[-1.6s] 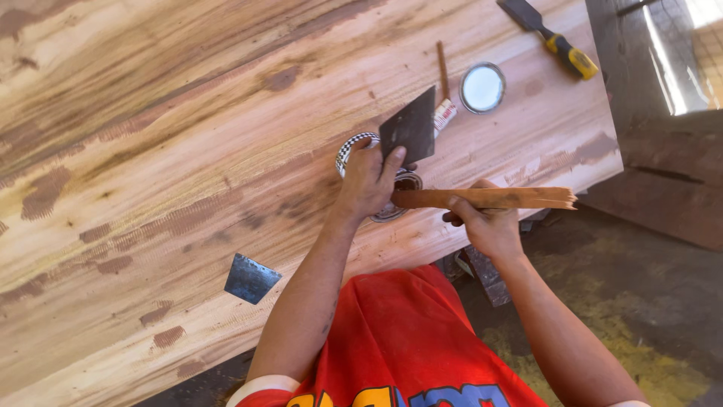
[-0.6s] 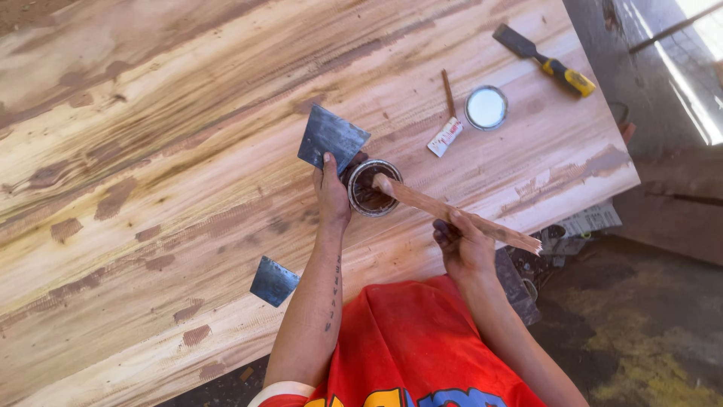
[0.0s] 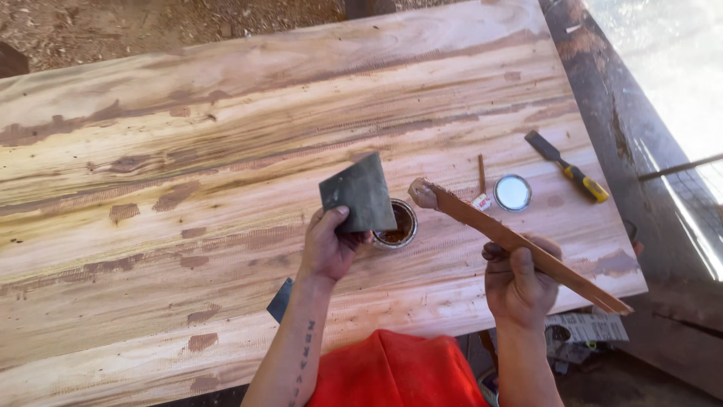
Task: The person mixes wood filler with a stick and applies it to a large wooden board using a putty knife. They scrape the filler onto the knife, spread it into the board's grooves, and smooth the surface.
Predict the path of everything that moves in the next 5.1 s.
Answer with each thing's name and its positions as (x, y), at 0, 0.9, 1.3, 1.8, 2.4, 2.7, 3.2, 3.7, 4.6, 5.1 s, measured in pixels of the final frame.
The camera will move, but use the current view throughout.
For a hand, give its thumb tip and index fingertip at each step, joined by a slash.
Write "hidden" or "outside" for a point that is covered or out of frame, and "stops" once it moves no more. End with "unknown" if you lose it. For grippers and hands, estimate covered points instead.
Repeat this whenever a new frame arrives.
large metal scraper blade: (358, 196) (409, 223) (411, 224) (418, 229) (390, 224) (332, 209) (360, 210) (395, 209) (356, 197) (339, 213)
wide wooden stirring stick: (517, 245) (519, 308) (546, 313) (515, 310) (509, 312) (519, 274) (437, 242) (471, 260) (462, 256) (493, 244)
open can of wood filler: (393, 224) (393, 224) (393, 224) (393, 224) (393, 224) (393, 224) (391, 225) (408, 238) (388, 227) (384, 228)
left hand: (348, 200)/(365, 190) (377, 227)/(404, 215) (383, 230)/(410, 223) (391, 232)/(419, 225) (366, 226)/(390, 225) (320, 228)/(332, 209) (360, 217)/(362, 208) (393, 220)/(401, 211) (349, 190)/(362, 181) (328, 215)/(335, 190)
right hand: (522, 247)/(532, 232) (529, 341)/(537, 325) (579, 360)/(587, 348) (531, 354)/(541, 346) (526, 340)/(534, 329) (477, 257)/(481, 246) (416, 232)/(411, 220) (441, 254)/(439, 254) (456, 242)/(455, 238) (499, 243)/(490, 228)

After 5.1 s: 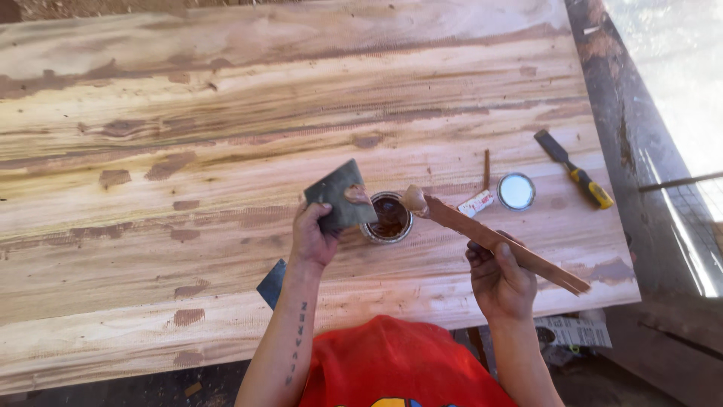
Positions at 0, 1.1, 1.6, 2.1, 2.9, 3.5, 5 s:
large metal scraper blade: (340, 197) (407, 220) (401, 235) (382, 250) (336, 241) (298, 256) (373, 266)
wide wooden stirring stick: (497, 241) (522, 302) (510, 319) (528, 321) (479, 254) (436, 214) (429, 206)
white and red hardener tube: (476, 203) (476, 203) (476, 203) (476, 203) (476, 203) (476, 203) (438, 291)
left hand: (329, 197)/(338, 172) (380, 224)/(406, 207) (373, 234)/(397, 221) (359, 253)/(382, 244) (320, 254)/(317, 227) (280, 271)/(288, 234) (384, 293)/(388, 277)
right hand: (504, 240)/(496, 225) (537, 330)/(554, 327) (518, 338)/(529, 328) (527, 332)/(538, 327) (454, 243)/(458, 235) (419, 214)/(424, 205) (440, 292)/(443, 289)

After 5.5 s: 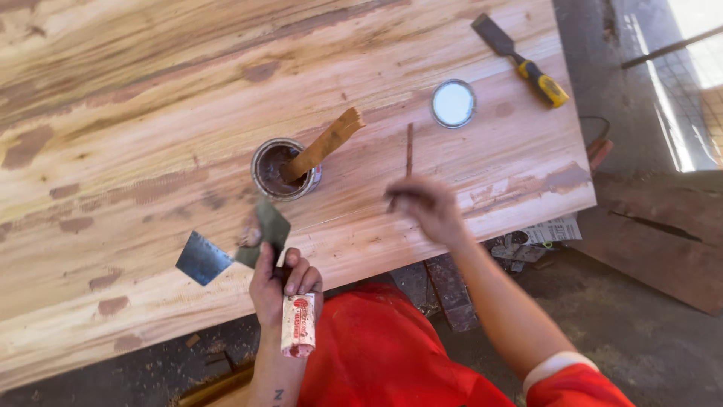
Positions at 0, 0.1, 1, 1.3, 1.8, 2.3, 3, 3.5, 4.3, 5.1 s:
large metal scraper blade: (265, 234) (273, 240) (247, 267) (246, 291) (233, 295) (262, 249) (247, 269) (262, 249) (221, 258) (60, 137)
white and red hardener tube: (298, 324) (295, 329) (253, 370) (249, 388) (236, 386) (235, 352) (229, 364) (232, 348) (169, 371) (140, 262)
thin reddish wooden stick: (409, 151) (409, 151) (436, 129) (428, 116) (419, 121) (437, 138) (411, 129) (406, 170) (288, 291) outside
left hand: (262, 245)/(278, 252) (269, 252)/(282, 257) (246, 292)/(246, 284) (241, 321)/(240, 286) (215, 326)/(228, 297) (227, 266)/(243, 251) (213, 287)/(232, 267) (223, 262)/(247, 248) (185, 257)/(222, 238) (44, 174)/(59, 169)
right hand: (390, 201)/(383, 186) (412, 153)/(398, 147) (440, 133)/(445, 127) (435, 113)/(436, 110) (424, 117)/(425, 113) (445, 140)/(441, 139) (419, 124)/(419, 118) (420, 179)/(416, 174) (326, 268)/(323, 260) (287, 340)/(251, 345)

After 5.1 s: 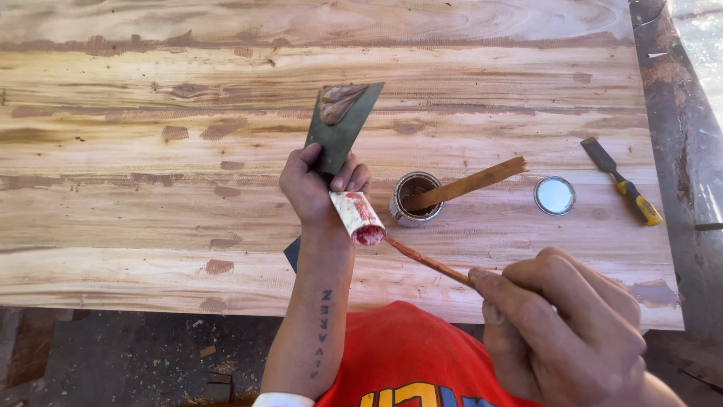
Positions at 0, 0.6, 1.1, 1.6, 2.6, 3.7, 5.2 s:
large metal scraper blade: (340, 124) (323, 129) (325, 131) (330, 135) (411, 213) (416, 227) (432, 230)
white and red hardener tube: (357, 217) (342, 228) (358, 233) (357, 235) (354, 294) (353, 302) (369, 302)
thin reddish wooden stick: (446, 270) (423, 287) (413, 255) (427, 259) (495, 231) (491, 264) (511, 253)
left hand: (313, 143)/(329, 142) (295, 151)/(316, 148) (298, 159)/(317, 153) (302, 158)/(323, 151) (382, 201)/(424, 194) (387, 208)/(421, 205) (404, 213)/(441, 209)
right hand: (499, 287)/(489, 274) (434, 330)/(449, 308) (426, 279)/(436, 276) (413, 263)/(441, 261) (526, 270)/(556, 260) (517, 300)/(552, 304) (556, 280)/(546, 277)

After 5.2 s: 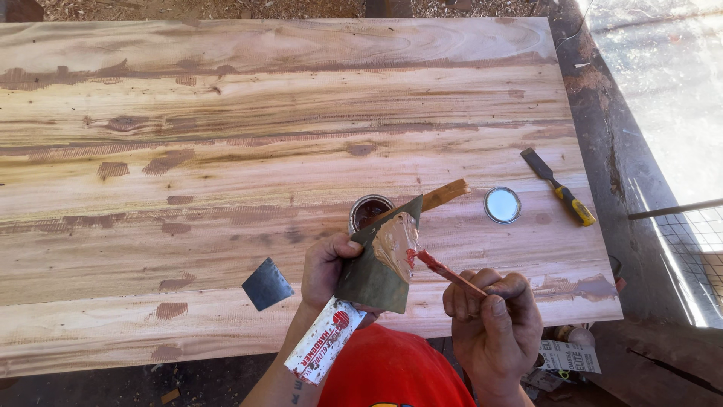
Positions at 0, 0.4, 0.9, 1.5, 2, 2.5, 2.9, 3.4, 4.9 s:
large metal scraper blade: (382, 260) (387, 260) (382, 259) (388, 265) (390, 257) (349, 181) stops
white and red hardener tube: (324, 340) (328, 342) (325, 338) (332, 338) (335, 334) (357, 268) (358, 273) (352, 269) (338, 266)
thin reddish wooden stick: (455, 278) (453, 276) (460, 293) (450, 278) (448, 281) (431, 336) (408, 308) (417, 302) (409, 297)
left hand: (353, 245)/(388, 238) (358, 246)/(397, 245) (355, 246)/(389, 240) (361, 248)/(397, 250) (364, 246)/(400, 247) (314, 191)/(337, 192) (311, 194)/(338, 192) (309, 196)/(331, 198) (318, 194)/(340, 192)
right hand: (496, 301)/(488, 299) (476, 315)/(497, 308) (501, 327)/(513, 319) (480, 284)/(472, 296) (477, 285)/(463, 297) (471, 360)/(496, 359) (409, 315)/(429, 325) (429, 300)/(447, 316) (436, 299)/(446, 314)

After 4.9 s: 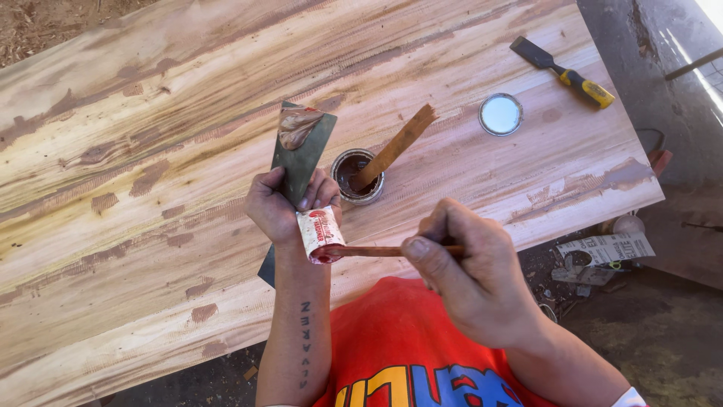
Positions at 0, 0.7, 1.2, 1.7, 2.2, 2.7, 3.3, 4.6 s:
large metal scraper blade: (302, 147) (373, 221) (369, 216) (371, 209) (367, 206) (373, 209) (374, 212) (368, 213)
white and red hardener tube: (321, 234) (327, 310) (326, 308) (329, 304) (329, 300) (332, 303) (332, 302) hidden
thin reddish wooden stick: (386, 251) (425, 238) (437, 247) (445, 239) (442, 230) (441, 235) (469, 224) (423, 217)
left hand: (275, 166)/(296, 157) (335, 206)/(369, 186) (336, 202)/(370, 182) (339, 198)/(373, 182) (340, 195)/(376, 182) (345, 198)/(384, 184) (346, 201)/(386, 183) (347, 202)/(381, 189)
right hand: (415, 246)/(432, 258) (461, 286)/(495, 264) (458, 283)/(491, 282) (477, 275)/(509, 266) (474, 262)/(508, 265) (461, 265)/(492, 273) (510, 266)/(529, 257) (467, 218)/(477, 213)

